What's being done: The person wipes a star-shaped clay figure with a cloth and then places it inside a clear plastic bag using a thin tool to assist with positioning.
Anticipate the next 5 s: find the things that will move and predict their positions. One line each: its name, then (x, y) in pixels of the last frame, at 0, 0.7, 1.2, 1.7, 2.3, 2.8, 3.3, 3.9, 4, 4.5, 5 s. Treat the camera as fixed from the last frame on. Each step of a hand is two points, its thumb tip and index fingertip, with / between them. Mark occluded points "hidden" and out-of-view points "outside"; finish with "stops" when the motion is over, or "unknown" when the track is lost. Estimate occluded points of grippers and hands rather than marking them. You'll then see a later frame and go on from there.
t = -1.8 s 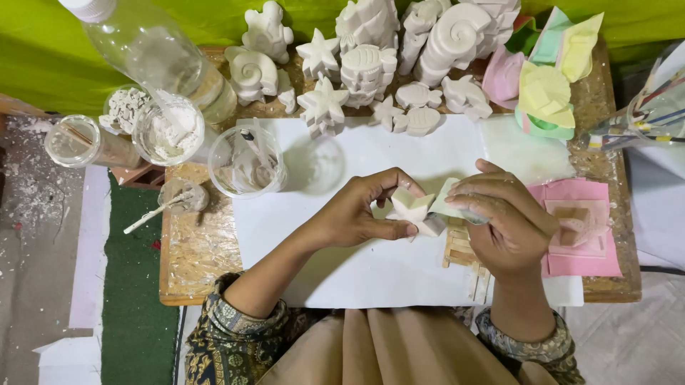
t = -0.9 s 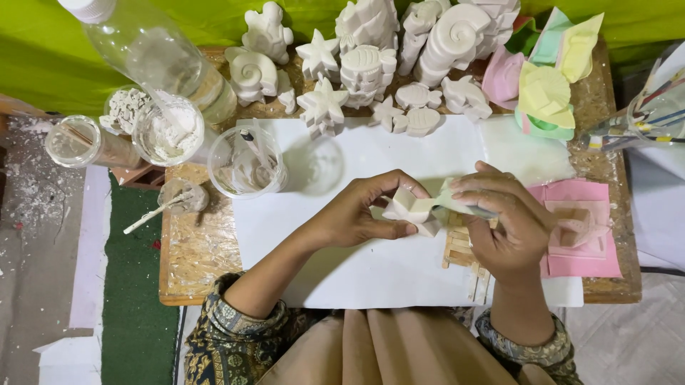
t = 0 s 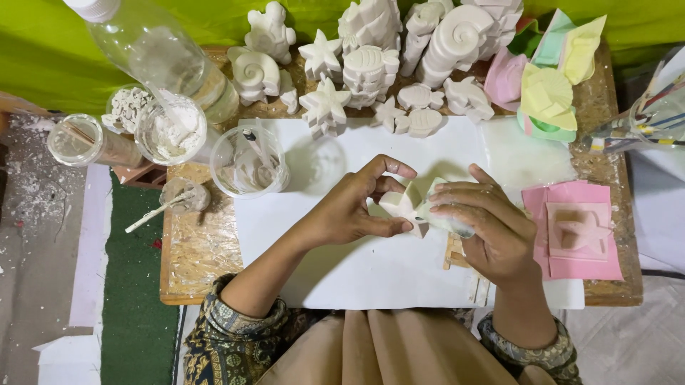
white star-shaped clay figure: (405, 209) (409, 204) (413, 214) (412, 216) (406, 214) (404, 215) (408, 212) (415, 226) (417, 221) (408, 180) (401, 176)
small grey-white cloth: (441, 212) (442, 214) (450, 206) (462, 195) (434, 214) (434, 214) (450, 203) (443, 201) (457, 183) (456, 178) (422, 191)
left hand: (408, 229)/(410, 176) (413, 225)/(420, 188) (413, 231)/(420, 196) (411, 236)/(421, 200) (407, 237)/(409, 186) (406, 241)/(407, 191) (409, 233)/(417, 200) (414, 247)/(417, 216) (416, 237)/(421, 207) (398, 184)/(401, 156) (387, 179)/(396, 164)
right hand: (450, 208)/(434, 216) (438, 202)/(436, 209) (440, 197)/(437, 203) (459, 189)/(462, 193) (443, 212)/(427, 219) (449, 212)/(432, 223) (461, 196)/(456, 207) (447, 192)/(441, 197) (458, 182)/(457, 180) (456, 189)/(451, 163) (422, 206)/(424, 177)

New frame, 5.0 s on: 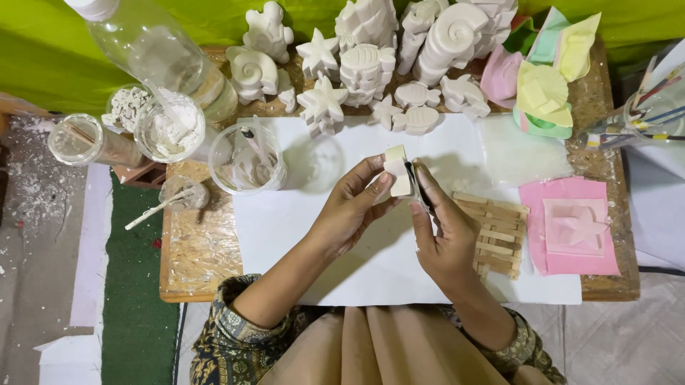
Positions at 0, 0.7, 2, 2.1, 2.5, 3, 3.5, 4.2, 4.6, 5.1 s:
white star-shaped clay figure: (398, 172) (395, 175) (391, 171) (389, 168) (389, 167) (390, 168) (389, 167) (383, 171) stops
small grey-white cloth: (418, 186) (409, 202) (399, 192) (395, 194) (395, 194) (396, 198) (392, 194) (378, 209) (392, 204) (417, 204)
left hand: (385, 175)/(394, 160) (381, 180)/(396, 160) (373, 180)/(404, 156) (371, 179)/(400, 156) (372, 179)/(400, 155) (371, 177)/(400, 155) (371, 178)/(398, 154) (367, 168)/(389, 148) (362, 170)/(385, 150) (359, 173)/(389, 149)
right hand: (419, 201)/(420, 172) (413, 213)/(411, 194) (409, 215)/(390, 196) (405, 217)/(386, 200) (404, 216)/(384, 199) (406, 221)/(386, 208) (402, 217)/(382, 200) (385, 229)/(367, 220) (397, 224)/(382, 214) (424, 226)/(407, 212)

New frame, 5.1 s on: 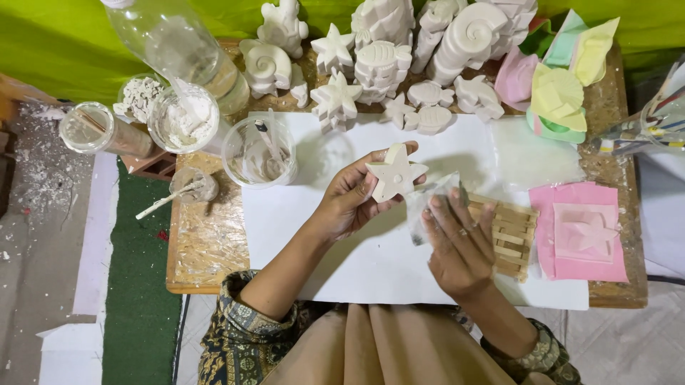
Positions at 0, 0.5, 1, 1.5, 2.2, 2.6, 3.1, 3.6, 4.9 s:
small grey-white cloth: (430, 205) (425, 199) (425, 199) (410, 199) (423, 182) (404, 199) (418, 191) (421, 192) (428, 199)
left hand: (374, 171)/(404, 149) (382, 180)/(408, 162) (387, 182)/(414, 164) (387, 184)/(412, 168) (386, 189)/(409, 170) (395, 183)/(417, 163) (389, 179)/(410, 164) (388, 177)/(413, 165) (382, 171)/(413, 171)
right hand: (437, 227)/(420, 213) (430, 221)/(412, 206) (434, 222)/(412, 206) (419, 221)/(398, 209) (430, 208)/(410, 189) (413, 220)/(391, 211) (426, 216)/(406, 201) (436, 216)/(410, 204) (440, 224)/(418, 212)

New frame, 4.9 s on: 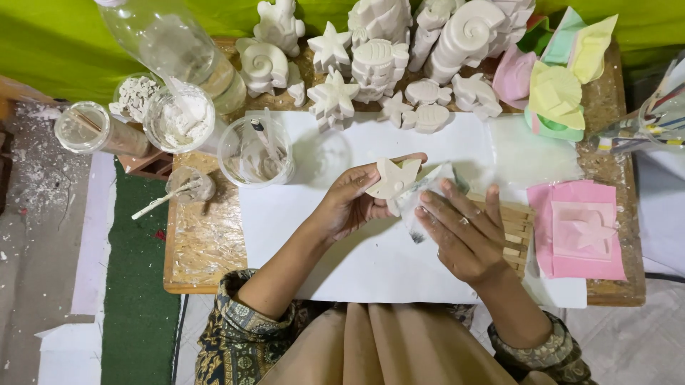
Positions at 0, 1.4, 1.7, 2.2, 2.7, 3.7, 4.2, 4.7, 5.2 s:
small grey-white cloth: (425, 198) (449, 201) (429, 201) (412, 212) (405, 213) (407, 195) (415, 198) (416, 212) (410, 217)
left hand: (378, 170)/(410, 169) (372, 165)/(410, 166) (376, 170)/(409, 167) (380, 177)/(410, 173) (387, 176)/(425, 170) (385, 183)/(411, 184) (384, 178)/(412, 178) (380, 173)/(411, 171) (385, 174)/(418, 174)
right hand: (437, 223)/(415, 211) (460, 221)/(441, 211) (438, 224)/(418, 214) (417, 228)/(402, 223) (410, 233)/(394, 230) (417, 219)/(398, 209) (428, 223)/(407, 213) (421, 233)/(405, 228) (418, 238)/(398, 233)

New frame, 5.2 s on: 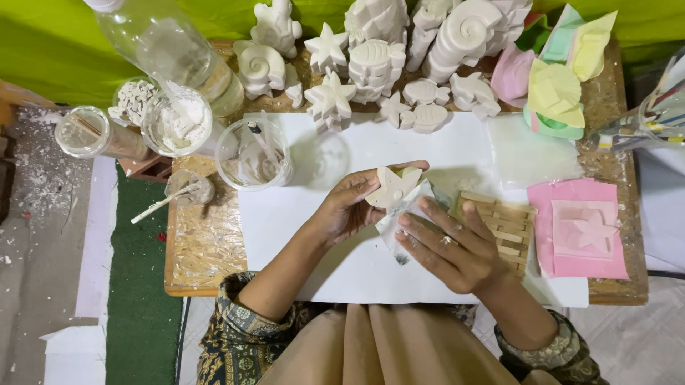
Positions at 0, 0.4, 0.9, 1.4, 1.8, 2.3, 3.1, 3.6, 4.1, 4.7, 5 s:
white star-shaped clay figure: (395, 188) (388, 196) (397, 200) (399, 176) (409, 173) (418, 166) (397, 165) (399, 144) stops
small grey-white cloth: (407, 217) (423, 193) (422, 172) (463, 164) (438, 180) (426, 201) (457, 165) (404, 185) (412, 174) (403, 172) (404, 171)
left hand: (382, 175)/(415, 173) (382, 182)/(413, 182) (385, 187)/(411, 184) (388, 173)/(403, 158) (399, 183)/(392, 166) (409, 202)/(390, 145) (393, 186)/(382, 143) (396, 163)/(389, 118) (394, 171)/(388, 124) (399, 177)/(397, 131) (394, 180)/(392, 134)
right hand: (415, 238)/(395, 233) (428, 215)/(410, 206) (437, 188)/(416, 177) (475, 180)/(464, 156) (411, 192)/(427, 179) (444, 166)/(422, 181) (456, 175)/(459, 155) (408, 198)/(391, 196) (414, 190)/(400, 178) (410, 192)/(394, 179) (412, 188)/(397, 173)

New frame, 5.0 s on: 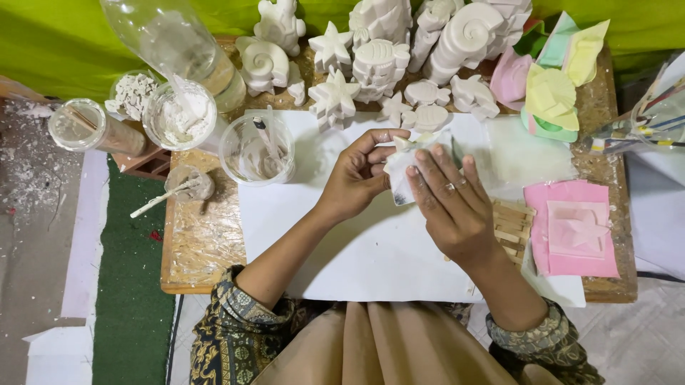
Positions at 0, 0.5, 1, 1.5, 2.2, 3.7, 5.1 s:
white star-shaped clay figure: (409, 145) (399, 160) (406, 165) (410, 153) (411, 156) (413, 161) (419, 181)
small grey-white cloth: (412, 168) (427, 160) (444, 157) (414, 178) (435, 176) (415, 193) (464, 159)
left hand: (399, 177)/(398, 133) (405, 182)/(406, 138) (406, 181)/(409, 138) (409, 183)/(413, 141) (405, 178)/(408, 138) (406, 182)/(410, 142) (402, 192)/(418, 158)
right hand: (421, 184)/(406, 170) (433, 182)/(417, 164) (453, 179)/(436, 162) (417, 194)/(402, 188) (440, 196)/(424, 183) (419, 207)/(407, 203) (490, 165)/(472, 164)

